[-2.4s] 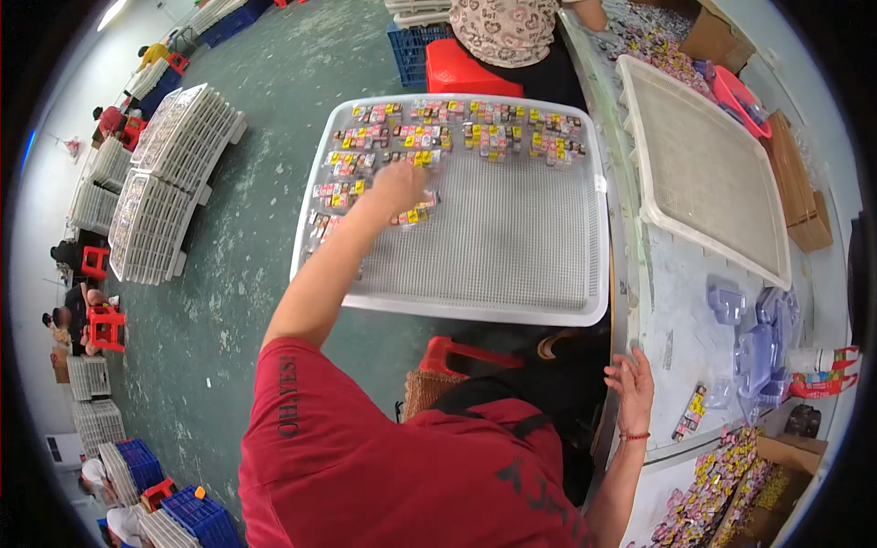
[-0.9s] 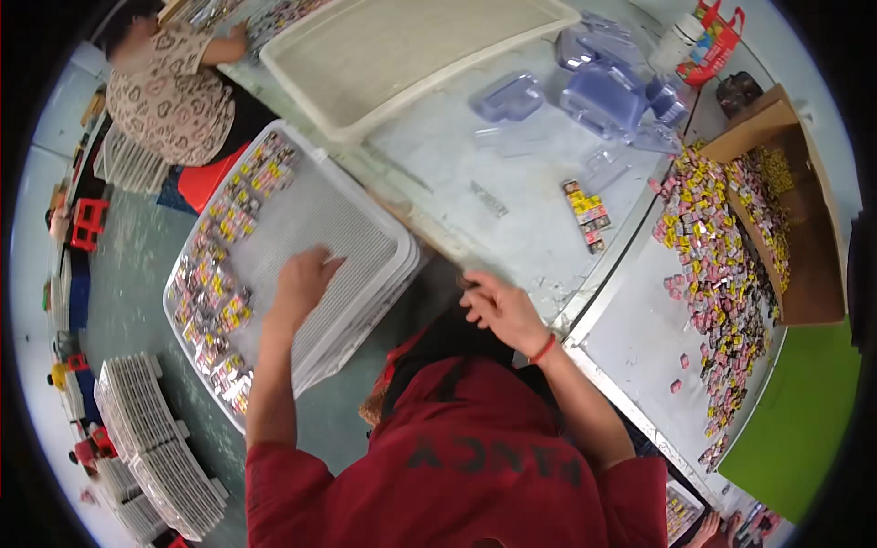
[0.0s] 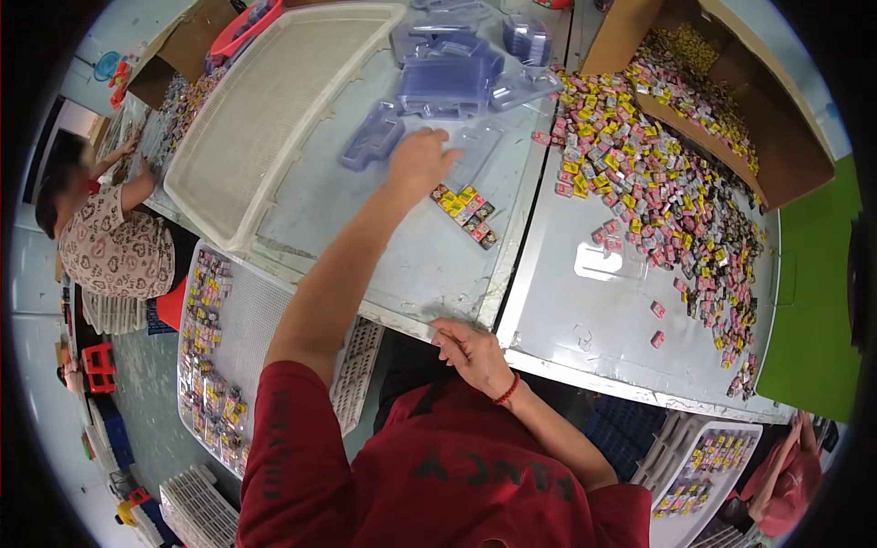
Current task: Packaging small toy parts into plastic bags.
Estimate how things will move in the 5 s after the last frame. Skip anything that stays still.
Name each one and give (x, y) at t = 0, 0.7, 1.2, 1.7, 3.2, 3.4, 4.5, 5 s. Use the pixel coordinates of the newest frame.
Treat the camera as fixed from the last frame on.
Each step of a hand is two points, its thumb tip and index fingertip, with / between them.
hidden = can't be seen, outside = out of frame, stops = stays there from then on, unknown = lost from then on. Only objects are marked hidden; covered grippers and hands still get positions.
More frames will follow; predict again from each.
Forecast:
clear plastic blister tray: (470, 153) (479, 156) (449, 131) (492, 171) (578, 305) (581, 311) (571, 311) (571, 311)
clear plastic blister tray: (603, 262) (603, 262) (603, 262) (603, 262) (623, 267) (618, 263) (646, 310) (646, 310)
left hand: (456, 152)/(445, 135) (473, 145)/(460, 140) (441, 122)/(434, 126) (479, 143)/(479, 150) (555, 288)/(560, 279) (577, 330)/(581, 312) (578, 229)/(577, 184) (552, 242)/(561, 222)
right hand: (442, 340)/(434, 325) (469, 335)/(461, 322) (456, 228)/(468, 194) (531, 212)/(545, 191) (614, 289)/(613, 278) (637, 289)/(639, 277) (627, 248)/(632, 221) (607, 254)/(607, 232)

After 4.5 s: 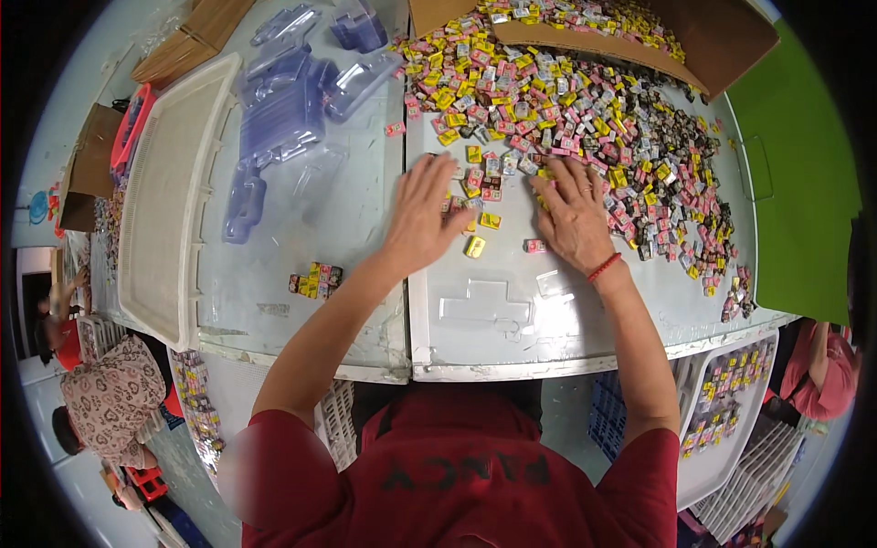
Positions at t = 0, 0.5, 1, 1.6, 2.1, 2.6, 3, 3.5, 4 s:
bunch of pink and white toy packets: hidden hidden (452, 249) (451, 246) (451, 240) (453, 247) (445, 235) (461, 291) (449, 282)
left hand: (472, 212)/(453, 163) (447, 237)/(448, 213) (457, 260)/(451, 236) (453, 269)/(449, 251) (461, 263)/(447, 222) (459, 264)/(453, 228) (454, 248)/(443, 215) (470, 303)/(451, 270) (459, 287)/(444, 269)
right hand: (542, 208)/(537, 177) (518, 224)/(510, 200) (499, 235)/(496, 219) (486, 233)/(479, 216) (496, 215)/(493, 203) (554, 232)/(553, 221) (527, 342)/(541, 305) (500, 328)/(507, 310) (486, 331)/(499, 318)

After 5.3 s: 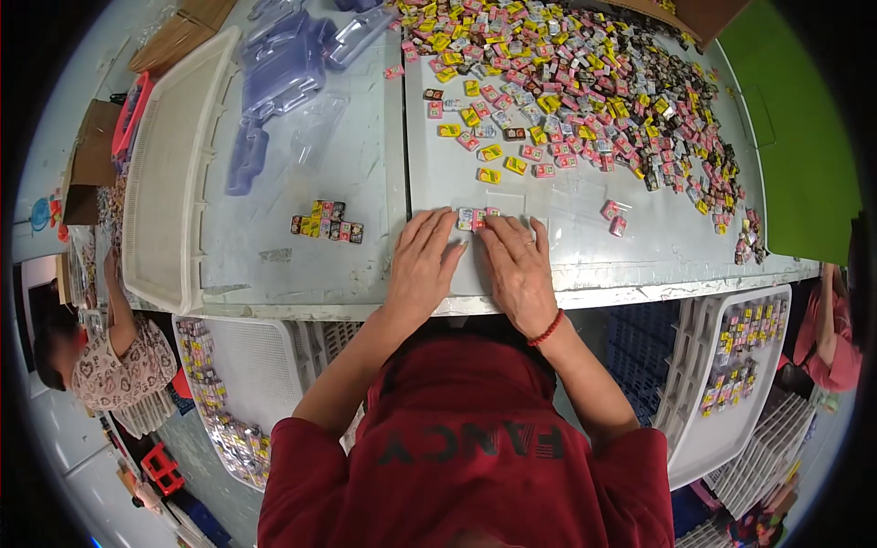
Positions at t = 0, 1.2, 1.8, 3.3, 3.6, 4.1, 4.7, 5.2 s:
small black toy packet: hidden hidden hidden (587, 171) (561, 170) (537, 172) (522, 181) (487, 180)
left hand: (457, 248)/(451, 213) (471, 232)/(480, 220) (464, 256)/(475, 226) (592, 164)/(591, 160) (569, 181)/(567, 159) (543, 182)/(542, 158) (521, 195)/(523, 170) (491, 196)/(493, 168)
right hand: (498, 253)/(488, 227) (503, 224)/(499, 207) (488, 259)/(492, 227) (645, 126)/(651, 119) (639, 130)/(642, 124) (603, 101)/(612, 102) (601, 99)/(608, 96) (604, 91)/(611, 91)

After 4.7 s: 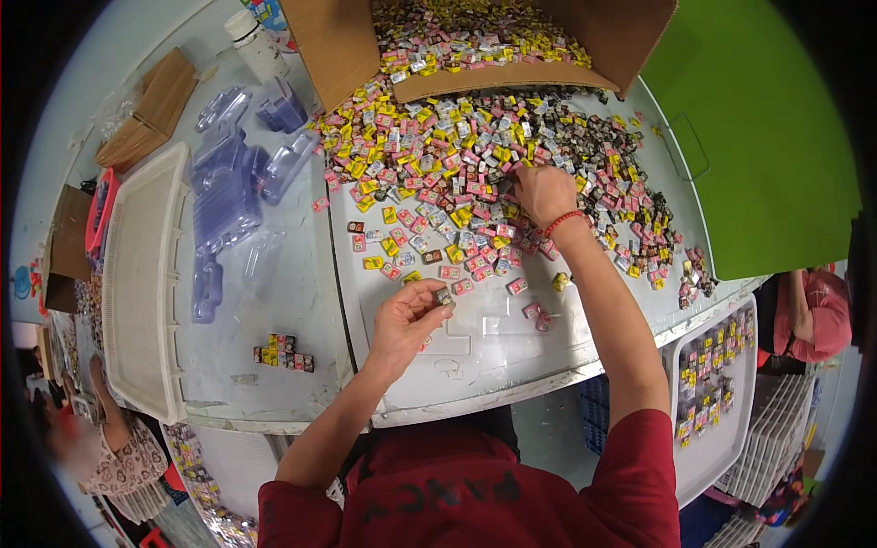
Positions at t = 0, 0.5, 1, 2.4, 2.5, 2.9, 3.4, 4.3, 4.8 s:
clear plastic blister tray: (441, 342) (441, 342) (441, 342) (441, 342) (441, 342) (441, 342) (427, 336) (427, 340) (418, 354)
small black toy packet: (444, 296) (412, 302) (392, 301) (433, 335) (440, 343) (439, 340) (439, 340) (439, 340) hidden
small black toy packet: hidden hidden (530, 194) (483, 349) (471, 361) (451, 384) (461, 334) (449, 346) (449, 346)
small yellow toy packet: hidden (435, 284) (435, 284) (435, 284) (435, 284) (435, 284) (435, 284) (438, 274) (461, 350)
left hand: (444, 311)/(443, 285) (416, 318)/(415, 292) (391, 318)/(387, 297) (444, 365)/(445, 344) (447, 365)/(445, 344) (441, 374)/(446, 363) (451, 367)/(451, 325) (439, 367)/(428, 314) (458, 374)/(448, 339)
right hand: (518, 185)/(525, 179) (519, 179)/(526, 176) (528, 193)/(527, 189) (487, 355)/(484, 326) (475, 364)/(476, 328) (455, 391)/(454, 366) (473, 339)/(477, 331) (444, 279)/(443, 264) (475, 354)/(456, 321)

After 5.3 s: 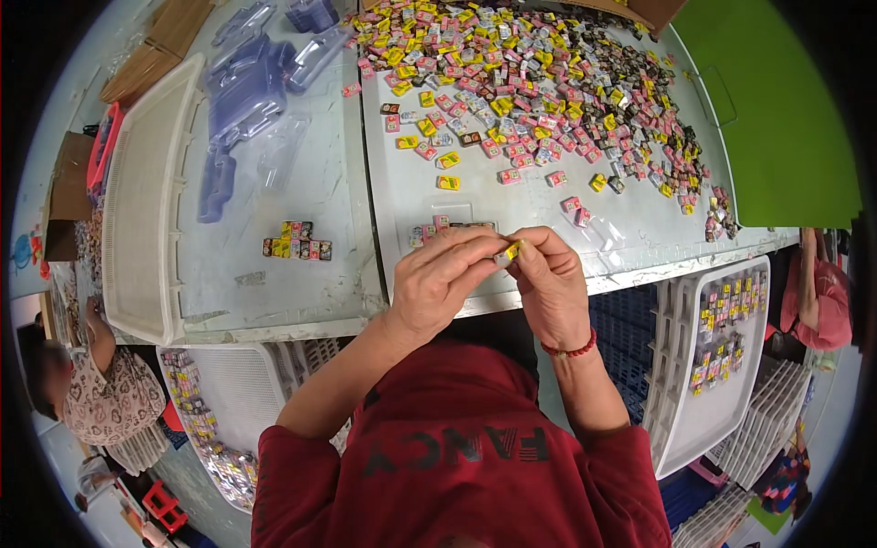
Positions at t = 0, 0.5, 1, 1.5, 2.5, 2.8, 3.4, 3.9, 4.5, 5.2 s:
small yellow toy packet: (508, 252) (534, 232) (501, 243) (493, 242) (524, 251) (517, 244) (494, 229) stops
left hand: (495, 264)/(495, 240) (490, 261)/(487, 203) (486, 261)/(488, 217) (483, 259)/(491, 215) (492, 258)/(495, 221) (493, 257)/(490, 231) (479, 250)/(485, 226) (473, 246)/(485, 223) (496, 197)/(501, 177) (515, 201)/(513, 183)
right hand: (525, 245)/(509, 238) (538, 240)/(539, 232) (511, 233)/(510, 223) (495, 253)/(497, 234) (519, 255)/(526, 246) (523, 253)/(526, 244) (497, 240)/(499, 228) (492, 249)/(494, 227) (544, 230)/(544, 218) (614, 198)/(623, 183)

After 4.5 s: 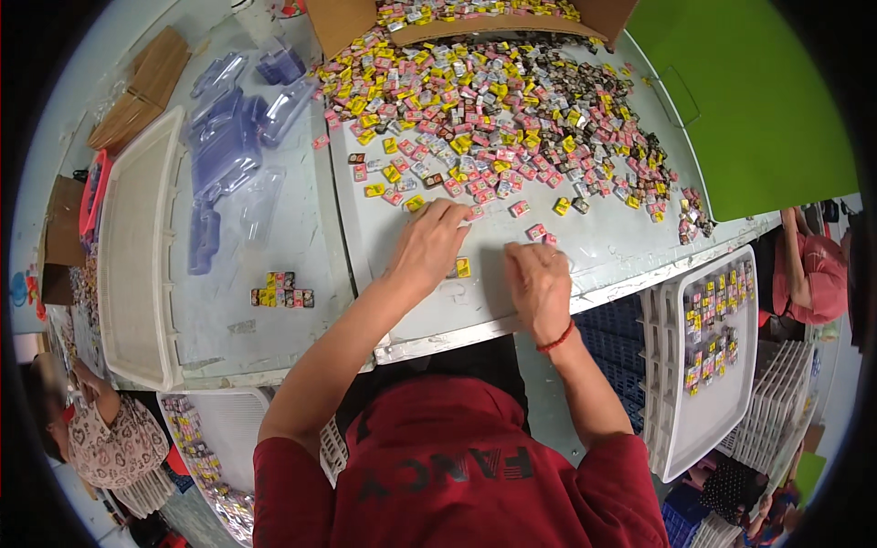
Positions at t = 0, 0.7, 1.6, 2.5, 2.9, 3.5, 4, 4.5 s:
small yellow toy packet: (562, 205) (562, 205) (551, 207) (421, 237) (387, 225) (391, 251) (451, 315) (422, 256)
small black toy packet: (581, 205) (581, 205) (572, 201) (441, 244) (418, 234) (429, 244) (426, 256) (435, 252)
left hand: (461, 234)/(464, 215) (481, 235)/(479, 218) (540, 221)/(548, 201) (421, 250)/(418, 233) (393, 236)/(387, 220) (398, 279)/(394, 259) (451, 327)/(451, 310) (422, 265)/(417, 247)
right hand: (511, 260)/(509, 248) (580, 217)/(588, 201) (569, 220)/(567, 193) (450, 254)/(449, 231) (436, 255)/(420, 243) (450, 259)/(424, 257) (448, 269)/(426, 267) (440, 265)/(438, 246)

